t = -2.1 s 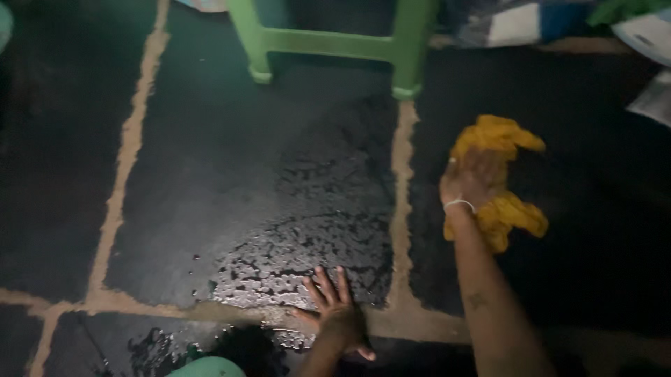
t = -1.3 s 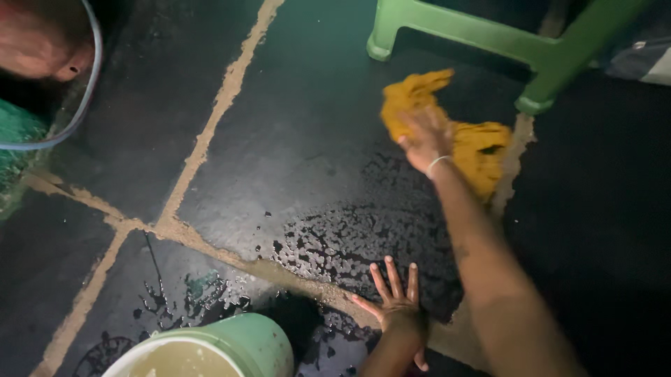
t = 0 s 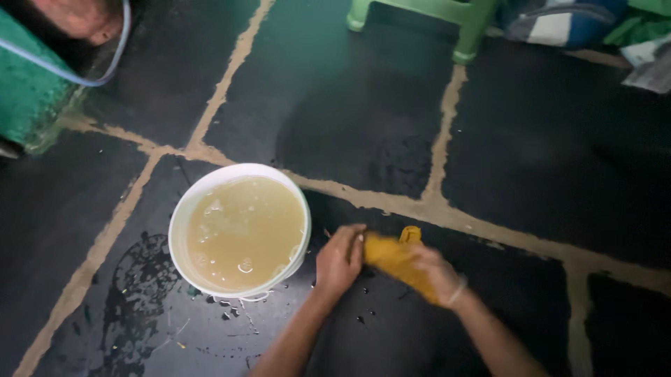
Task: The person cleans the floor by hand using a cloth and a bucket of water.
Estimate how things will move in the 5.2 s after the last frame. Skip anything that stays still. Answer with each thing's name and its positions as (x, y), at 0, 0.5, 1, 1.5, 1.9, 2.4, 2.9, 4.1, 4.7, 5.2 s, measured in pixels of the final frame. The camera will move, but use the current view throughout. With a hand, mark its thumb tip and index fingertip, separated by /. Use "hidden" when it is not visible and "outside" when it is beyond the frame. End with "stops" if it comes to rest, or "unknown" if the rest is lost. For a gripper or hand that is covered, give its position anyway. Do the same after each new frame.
yellow cloth: (401, 262) (519, 198) (486, 127) (305, 141) (379, 137) (645, 244) (457, 181) (402, 150) (367, 176) (429, 224)
left hand: (359, 238)/(362, 229) (366, 239)/(352, 193) (381, 240)/(361, 183) (374, 226)/(362, 188) (378, 240)/(358, 182) (377, 241)/(353, 194) (374, 244)/(352, 197) (372, 254)/(349, 199) (377, 263)/(361, 236) (326, 165)/(320, 136)
right hand: (414, 256)/(397, 250) (505, 192)/(534, 185) (455, 119)/(476, 102) (293, 167)/(283, 147) (389, 158)/(380, 134) (585, 255)/(608, 241) (425, 190)/(433, 172) (368, 150)/(378, 133) (365, 201)/(359, 177) (406, 242)/(424, 219)

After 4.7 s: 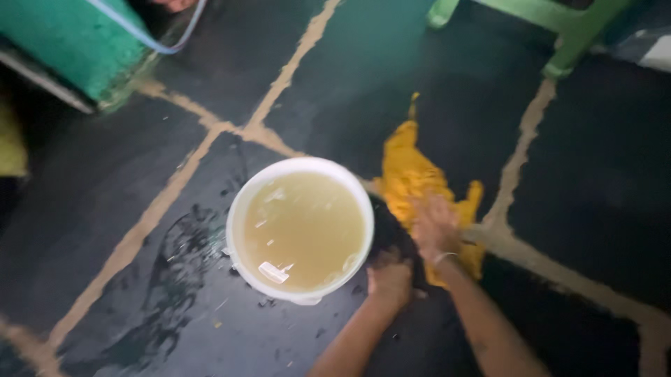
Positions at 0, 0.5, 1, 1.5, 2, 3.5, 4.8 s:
yellow cloth: (425, 199) (485, 267) (477, 254) (475, 277) (475, 288) (481, 285) (334, 290)
pale plastic bucket: (300, 230) (300, 230) (334, 215) (337, 205) (321, 223) (294, 239) (286, 223)
left hand: (421, 300)/(407, 264) (401, 199)/(398, 162) (409, 152)/(384, 152) (399, 145)/(377, 147) (372, 164)/(357, 165) (300, 220)/(258, 196) (237, 266)/(218, 252)
right hand: (417, 225)/(416, 198) (454, 279)/(480, 261) (440, 266)/(465, 248) (436, 295)/(454, 272) (439, 307)/(455, 281) (477, 304)/(475, 281) (330, 288)/(310, 258)

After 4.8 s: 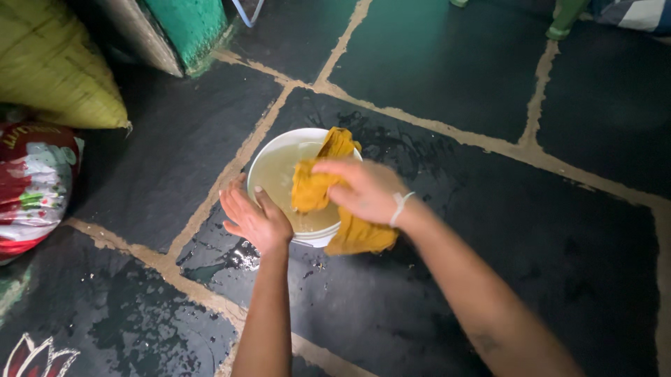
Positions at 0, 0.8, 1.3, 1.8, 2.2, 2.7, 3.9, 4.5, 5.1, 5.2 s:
yellow cloth: (335, 194) (618, 320) (647, 321) (632, 229) (501, 200) outside outside (489, 285) outside outside
left hand: (259, 189)/(244, 177) (470, 219)/(470, 193) (472, 223)/(459, 196) (473, 218)/(460, 192) (474, 213)/(454, 182) (472, 210)/(453, 184) (468, 223)/(456, 192) (467, 225)/(456, 198) stops
right hand: (332, 191)/(316, 168) (620, 325)/(632, 309) (634, 304)/(662, 307) (597, 204)/(631, 201) (505, 216)/(506, 195) (632, 268)/(657, 256) outside (457, 295)/(479, 273) outside outside

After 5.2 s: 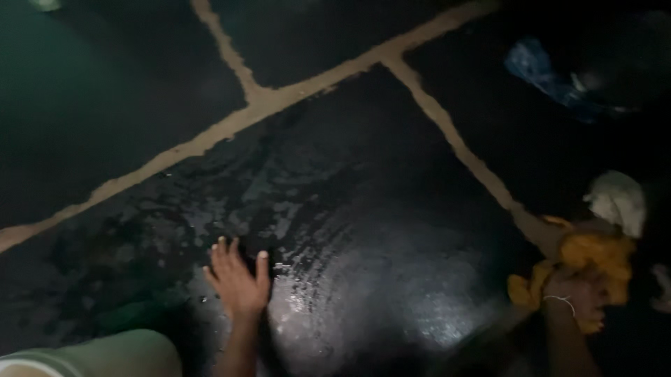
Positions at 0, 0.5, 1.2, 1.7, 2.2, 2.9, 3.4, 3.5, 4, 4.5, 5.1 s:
yellow cloth: (582, 272) (429, 130) (313, 161) (503, 238) (318, 204) (370, 150) (344, 294) (338, 317) outside outside outside
pale plastic bucket: (94, 357) (94, 357) (94, 357) (94, 357) (94, 357) outside outside outside outside outside outside
left hand: (263, 254)/(232, 239) (277, 248)/(241, 235) (270, 249)/(241, 235) (263, 278)/(234, 258) outside outside outside outside outside outside outside
right hand: (517, 241)/(538, 227) (395, 119)/(409, 99) (325, 179)/(314, 160) (482, 241)/(512, 237) (315, 219)/(303, 198) (357, 165)/(362, 143) (336, 304)/(338, 283) (329, 316)/(329, 301) (257, 330)/(203, 317) outside outside

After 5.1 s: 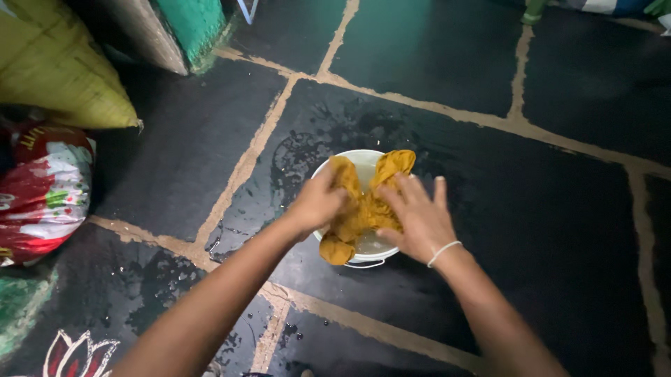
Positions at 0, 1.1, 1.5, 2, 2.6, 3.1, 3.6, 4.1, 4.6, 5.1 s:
yellow cloth: (364, 207) (358, 217) (364, 210) (373, 218) (400, 189) (393, 190) (393, 197) (414, 186) (398, 195) (396, 205)
left hand: (341, 193)/(346, 167) (362, 214)/(362, 209) (354, 195)/(357, 184) (370, 226)/(387, 193) (367, 178)/(362, 186) (404, 196)/(395, 182) (402, 154)/(400, 165) (376, 202)/(368, 201) (401, 194)/(390, 176) (418, 167)/(413, 169)
right hand: (383, 232)/(387, 188) (368, 216)/(371, 200) (375, 234)/(375, 201) (380, 217)/(376, 181) (475, 147)/(470, 146) (424, 145)/(426, 141) (424, 160)/(417, 147) (475, 138)/(476, 137) (412, 177)/(419, 166) (408, 182)/(417, 157)

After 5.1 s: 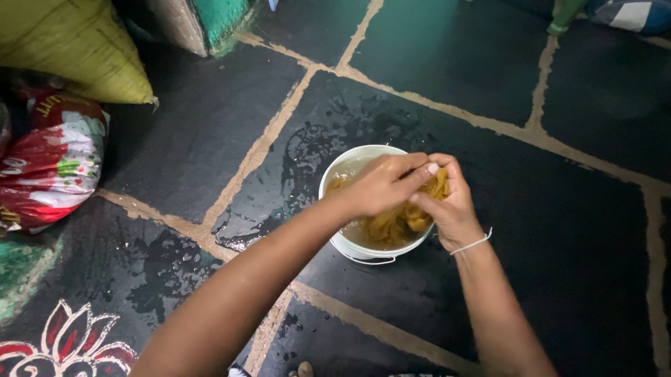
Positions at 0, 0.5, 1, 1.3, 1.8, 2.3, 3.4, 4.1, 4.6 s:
yellow cloth: (407, 209) (427, 193) (431, 193) (391, 212) (406, 206) (394, 220) (505, 83) (401, 176) (380, 202)
left hand: (434, 173)/(427, 175) (403, 179)/(395, 172) (406, 199)/(392, 186) (413, 180)/(393, 181) (372, 215)/(384, 189) (368, 214)/(382, 183) (408, 224)/(404, 205) (419, 141)/(438, 100) (384, 195)/(410, 174)
right hand: (420, 187)/(431, 163) (484, 167)/(484, 162) (454, 168)/(451, 163) (387, 191)/(389, 173) (391, 236)/(383, 230) (412, 215)/(402, 197) outside (430, 185)/(425, 173) (425, 186)/(421, 182)

